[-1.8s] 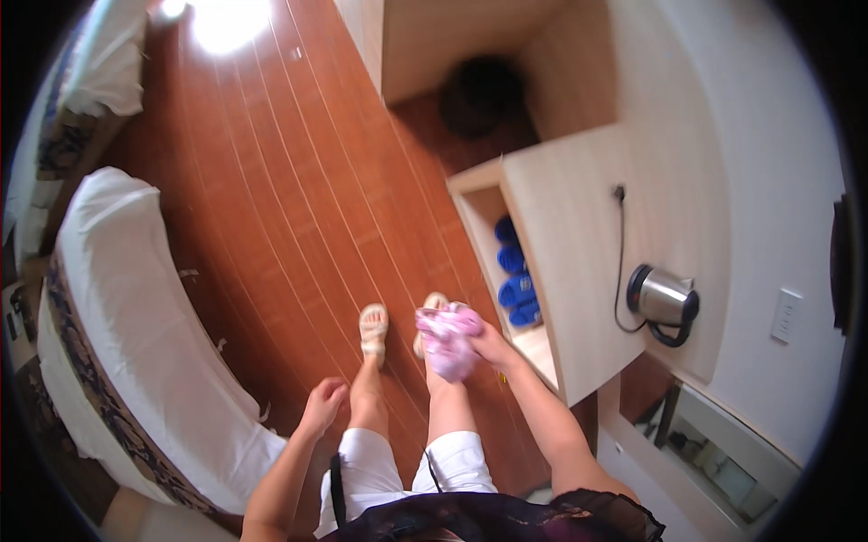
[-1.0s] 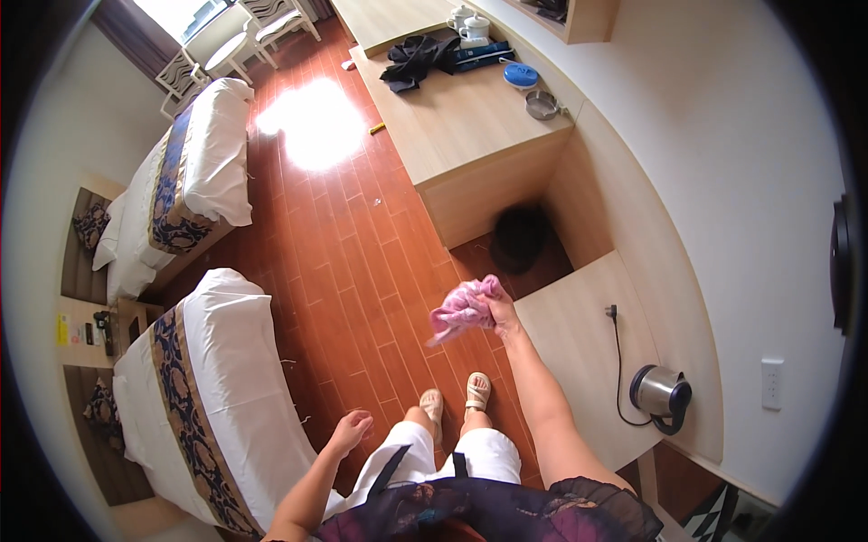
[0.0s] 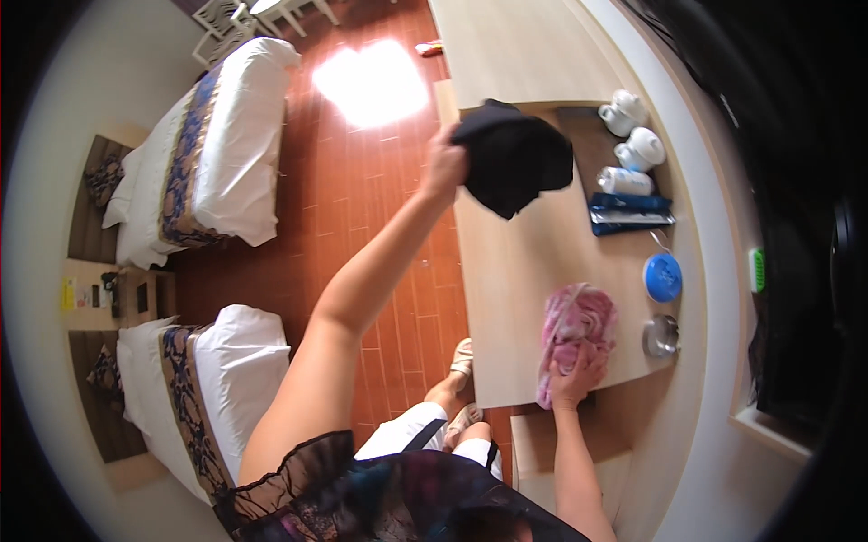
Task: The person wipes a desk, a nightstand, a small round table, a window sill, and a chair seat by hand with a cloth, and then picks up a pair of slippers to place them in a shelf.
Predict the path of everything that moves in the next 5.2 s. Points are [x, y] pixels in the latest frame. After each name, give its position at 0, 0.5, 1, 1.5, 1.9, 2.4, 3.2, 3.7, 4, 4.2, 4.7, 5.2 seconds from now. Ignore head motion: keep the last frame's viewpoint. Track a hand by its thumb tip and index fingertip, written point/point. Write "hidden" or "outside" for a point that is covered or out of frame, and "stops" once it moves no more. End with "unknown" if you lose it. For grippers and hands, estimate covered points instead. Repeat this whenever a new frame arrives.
pink and white cloth: [576, 336] [430, 368] [477, 518] outside outside outside outside outside hidden hidden hidden hidden
black fabric garment: [511, 156] [325, 356] [398, 435] outside outside hidden hidden hidden hidden hidden hidden hidden
left hand: [465, 145]/[473, 124] [294, 334]/[304, 326] [384, 412]/[396, 409] outside outside unknown
right hand: [557, 358]/[586, 340] [423, 382]/[429, 360] outside outside outside outside outside unknown

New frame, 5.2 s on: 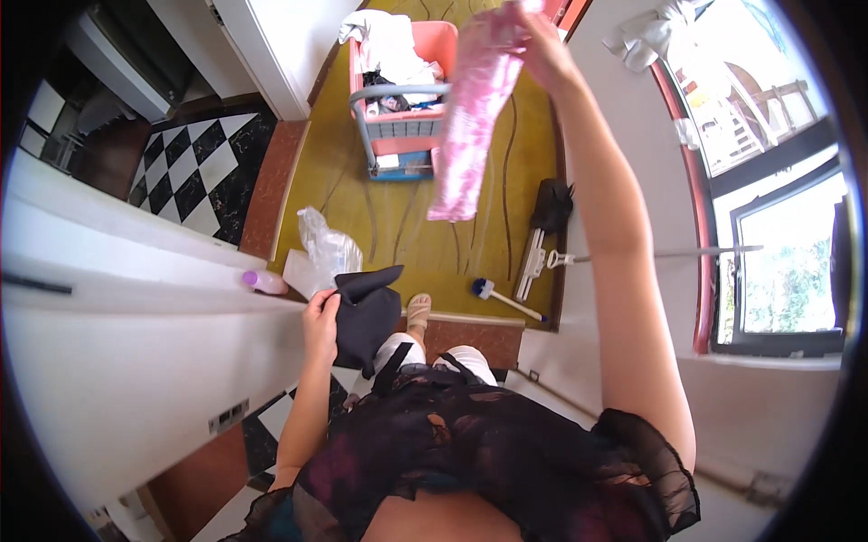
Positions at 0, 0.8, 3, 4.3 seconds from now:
pink and white cloth: [475, 108] [426, 121] stops
black fabric garment: [366, 314] [348, 121] hidden [398, 205]
black plastic bag: [384, 93] [384, 93] [353, 67] [325, 82]
left hand: [329, 300]/[332, 295] [346, 97]/[325, 81] [368, 46]/[370, 55] [308, 76]/[312, 74]
right hand: [509, 20]/[499, 18] [356, 44]/[346, 56] [327, 45]/[329, 46] [380, 203]/[382, 210]

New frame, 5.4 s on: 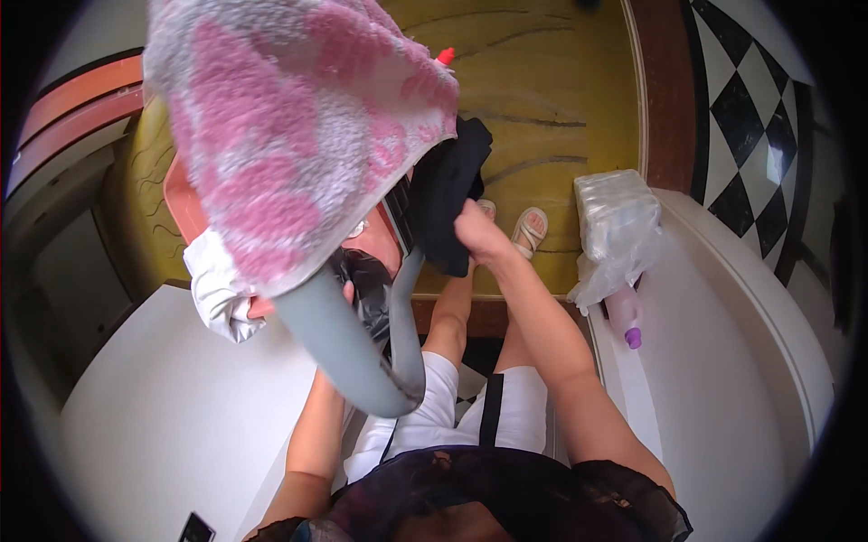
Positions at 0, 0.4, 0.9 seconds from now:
black fabric garment: [448, 190] [405, 188] [422, 189]
black plastic bag: [366, 291] [286, 205] [307, 195]
left hand: [359, 288]/[350, 280] [322, 237]/[317, 222] [279, 226]/[278, 219]
right hand: [440, 220]/[423, 209] [355, 266]/[344, 253] [559, 298]/[553, 284]

